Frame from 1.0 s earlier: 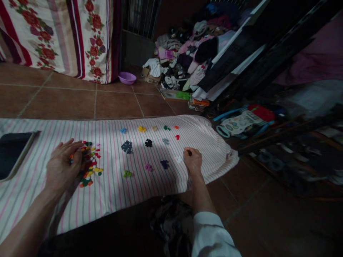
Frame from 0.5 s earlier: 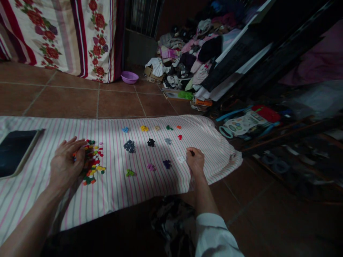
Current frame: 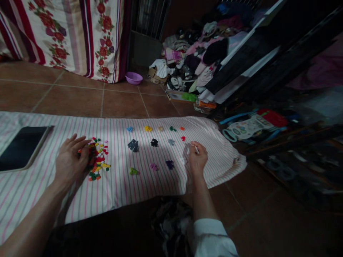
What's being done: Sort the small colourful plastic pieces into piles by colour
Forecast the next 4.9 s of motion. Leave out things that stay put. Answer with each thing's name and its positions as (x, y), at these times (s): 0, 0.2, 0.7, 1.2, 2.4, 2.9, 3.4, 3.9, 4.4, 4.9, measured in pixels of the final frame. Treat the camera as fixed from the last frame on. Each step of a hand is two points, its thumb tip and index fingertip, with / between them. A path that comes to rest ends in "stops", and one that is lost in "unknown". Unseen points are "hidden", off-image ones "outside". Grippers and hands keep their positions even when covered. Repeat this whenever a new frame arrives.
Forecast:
small red plastic piece: hidden hidden hidden (107, 151) (153, 139) (183, 138) (182, 138) (185, 138) stops
left hand: (87, 146)/(92, 143) (85, 146)/(89, 142) (80, 147)/(86, 142) unknown
right hand: (193, 146)/(190, 144) (181, 143)/(177, 139) (125, 152)/(118, 151) (107, 153)/(105, 152) (156, 141)/(152, 138) (185, 141)/(181, 140) (183, 141)/(179, 140) (187, 141)/(182, 139) (188, 141)/(183, 137) (188, 138)/(186, 134)

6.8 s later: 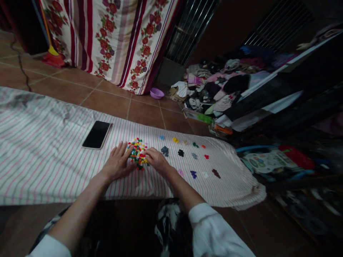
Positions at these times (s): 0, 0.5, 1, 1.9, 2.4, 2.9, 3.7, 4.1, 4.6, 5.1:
small red plastic piece: (145, 153) (149, 156) (158, 159) (211, 159) (209, 157) (207, 157) hidden hidden hidden hidden
left hand: (134, 163)/(132, 147) (138, 170)/(136, 151) (136, 167)/(137, 156) (131, 168)/(136, 163) (132, 166)/(139, 155) (131, 166)/(138, 154) (135, 164)/(133, 151) stops
right hand: (147, 157)/(142, 156) (151, 158)/(149, 157) (158, 161)/(157, 160) (212, 162)/(208, 158) (210, 159)/(209, 158) (210, 159)/(206, 157) (173, 156)/(168, 155) (148, 157)/(142, 156) (144, 156)/(139, 155) (145, 156)/(141, 156)

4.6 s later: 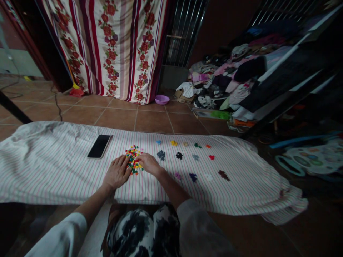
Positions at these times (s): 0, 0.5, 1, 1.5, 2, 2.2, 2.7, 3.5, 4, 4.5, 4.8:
small red plastic piece: hidden (138, 158) (145, 155) (171, 153) (206, 156) (211, 157) (212, 158) (210, 158) stops
left hand: (130, 169)/(129, 158) (130, 169)/(129, 158) (130, 169)/(130, 158) (129, 170)/(131, 162) (128, 171)/(131, 164) (128, 170)/(130, 165) (129, 170)/(132, 162) (129, 170)/(131, 160) stops
right hand: (139, 162)/(135, 161) (140, 162)/(137, 162) (147, 158)/(143, 156) (172, 156)/(169, 154) (208, 158)/(203, 156) (215, 161)/(209, 159) (214, 162)/(210, 160) (211, 160)/(205, 157) stops

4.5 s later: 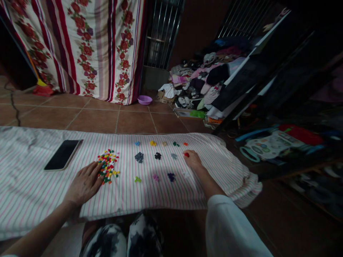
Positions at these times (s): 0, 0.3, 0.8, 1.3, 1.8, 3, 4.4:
small white plastic piece: hidden hidden hidden hidden hidden (110, 163) (189, 172)
left hand: (101, 178)/(103, 167) (101, 177)/(102, 164) (101, 177)/(102, 164) (100, 174)/(101, 163) (99, 174)/(102, 163) (113, 190)/(110, 176) (113, 193)/(108, 177)
right hand: (186, 156)/(183, 154) (186, 156)/(182, 154) (183, 154)/(179, 151) (138, 165)/(133, 165) (117, 167)/(111, 167) (112, 167)/(110, 168) (191, 173)/(186, 169)

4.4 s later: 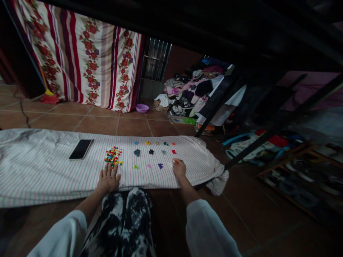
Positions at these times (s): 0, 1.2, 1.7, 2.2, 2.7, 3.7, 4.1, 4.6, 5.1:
left hand: (119, 175)/(115, 165) (119, 175)/(116, 165) (123, 172)/(124, 163) (120, 160)/(119, 152) (118, 158)/(118, 152) (112, 166)/(112, 157) (109, 169)/(112, 160) stops
right hand: (175, 163)/(172, 160) (170, 162)/(169, 161) (170, 161)/(169, 160) (170, 160)/(170, 160) (171, 160)/(171, 161) (176, 158)/(175, 157) (132, 156)/(130, 155) (118, 156)/(116, 155) (119, 156)/(117, 155)

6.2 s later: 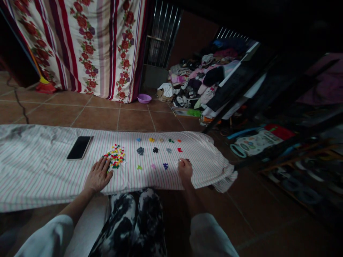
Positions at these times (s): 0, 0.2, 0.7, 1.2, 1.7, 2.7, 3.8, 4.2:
small white plastic piece: hidden hidden hidden hidden hidden hidden (123, 164) (140, 155)
right hand: (181, 163)/(179, 160) (183, 164)/(181, 161) (182, 166)/(179, 162) (178, 167)/(177, 162) (176, 164)/(175, 161) (163, 155)/(160, 153) (125, 165)/(122, 165) (142, 158)/(139, 157)

